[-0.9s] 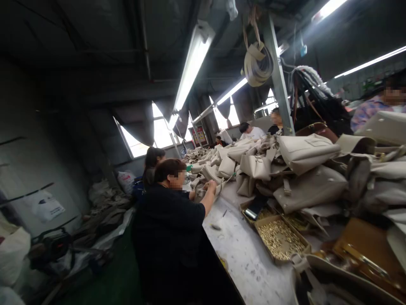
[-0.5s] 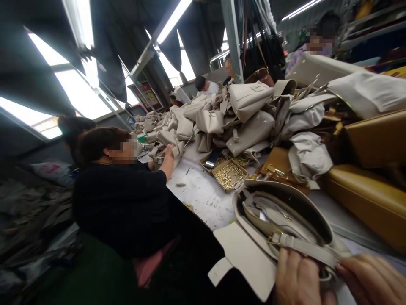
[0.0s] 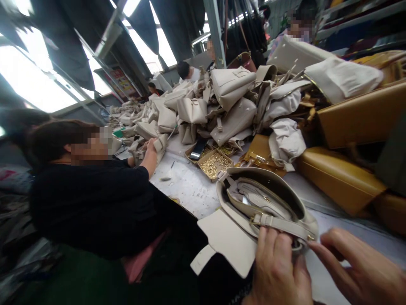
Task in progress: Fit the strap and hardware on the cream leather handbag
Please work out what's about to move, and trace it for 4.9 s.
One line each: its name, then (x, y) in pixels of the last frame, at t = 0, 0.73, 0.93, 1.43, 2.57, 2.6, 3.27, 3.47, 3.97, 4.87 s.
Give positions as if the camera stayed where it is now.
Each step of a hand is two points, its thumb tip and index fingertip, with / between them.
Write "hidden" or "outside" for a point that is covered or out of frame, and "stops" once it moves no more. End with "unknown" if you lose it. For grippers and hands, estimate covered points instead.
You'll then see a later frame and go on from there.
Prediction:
cream leather handbag with strap: (263, 216) (254, 208) (251, 207) (249, 226) (234, 211) (234, 210) (236, 211) (234, 215) (235, 218) (237, 216)
small gold stud: hidden (321, 235) (325, 222) hidden hidden hidden hidden hidden hidden hidden
left hand: (294, 253)/(296, 234) (291, 249)/(289, 227) (293, 254)/(286, 228) (255, 257)/(255, 260) unknown
right hand: (304, 245)/(319, 257) (323, 237)/(318, 235) (334, 226)/(328, 224) (226, 155)/(220, 156) (252, 253)/(244, 269) (253, 255)/(244, 271) (254, 255)/(255, 279) (259, 263)/(262, 278) (253, 263)/(245, 271) (260, 275)/(262, 285)

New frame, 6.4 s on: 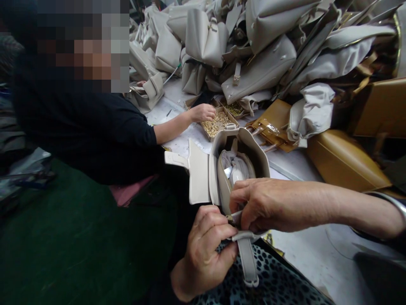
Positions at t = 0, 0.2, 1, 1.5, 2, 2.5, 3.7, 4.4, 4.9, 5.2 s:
cream leather handbag with strap: (235, 176) (233, 178) (235, 178) (235, 178) (235, 178) (235, 181) (233, 184) (247, 194) (239, 217) (246, 228)
small gold stud: hidden hidden hidden hidden hidden hidden hidden (236, 217) (228, 189) hidden
right hand: (250, 233)/(259, 240) (247, 225)/(248, 236) (251, 232)/(240, 245) (242, 236)/(235, 243) (245, 240)/(241, 241) (249, 237)/(237, 248) (249, 247)/(249, 250) (238, 222)/(239, 222) (228, 199)/(223, 195) (230, 158)/(222, 151)

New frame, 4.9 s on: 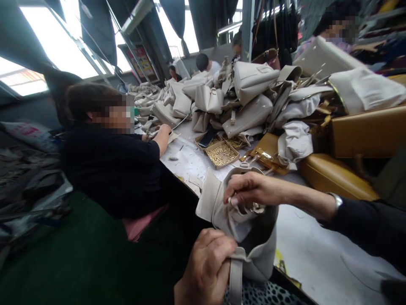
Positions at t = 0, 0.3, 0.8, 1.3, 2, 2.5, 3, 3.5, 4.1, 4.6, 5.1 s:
cream leather handbag with strap: (241, 225) (245, 229) (242, 225) (253, 222) (256, 219) (244, 216) (240, 206) (241, 213) (244, 214) stops
left hand: (225, 254)/(238, 250) (230, 251)/(238, 252) (238, 261)/(244, 261) (276, 281)/(273, 261) unknown
right hand: (230, 206)/(227, 207) (225, 175)/(222, 173) (246, 145)/(244, 135) (246, 172)/(241, 170) (254, 180)/(255, 180) (247, 171)/(246, 171) (245, 174)/(244, 175) (239, 177)/(234, 174) (240, 184)/(235, 181) (245, 180)/(242, 181) (248, 179)/(246, 181)

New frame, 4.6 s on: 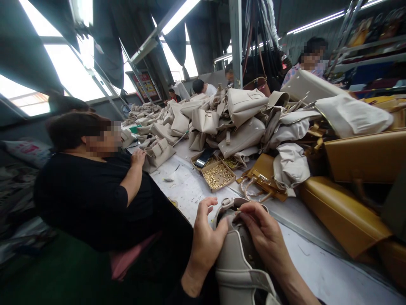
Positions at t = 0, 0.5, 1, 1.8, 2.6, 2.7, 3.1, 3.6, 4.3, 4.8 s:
cream leather handbag with strap: (241, 258) (244, 260) (241, 257) (240, 248) (242, 257) (245, 257) (250, 256) stops
left hand: (221, 217)/(219, 203) (224, 208)/(229, 192) (224, 210)/(227, 201) (227, 209)/(232, 201) (228, 200)/(227, 196) (229, 198)/(228, 196) (229, 198)/(229, 195) (231, 199)/(231, 196) stops

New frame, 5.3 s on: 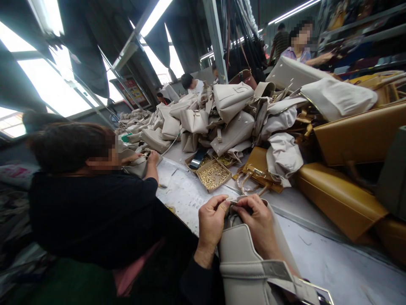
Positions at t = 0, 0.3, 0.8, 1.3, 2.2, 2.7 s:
cream leather handbag with strap: (251, 258) (251, 259) (251, 263) (253, 261) (245, 256) (238, 261)
left hand: (228, 201)/(230, 198) (228, 202)/(230, 199) (227, 209)/(230, 198) (224, 207)/(226, 197) (219, 209)/(224, 201) (214, 214)/(217, 205)
right hand: (237, 205)/(238, 210) (237, 205)/(238, 211) (235, 205)/(233, 201) (232, 199)/(232, 204) (228, 200)/(229, 207) (221, 206)/(226, 211)

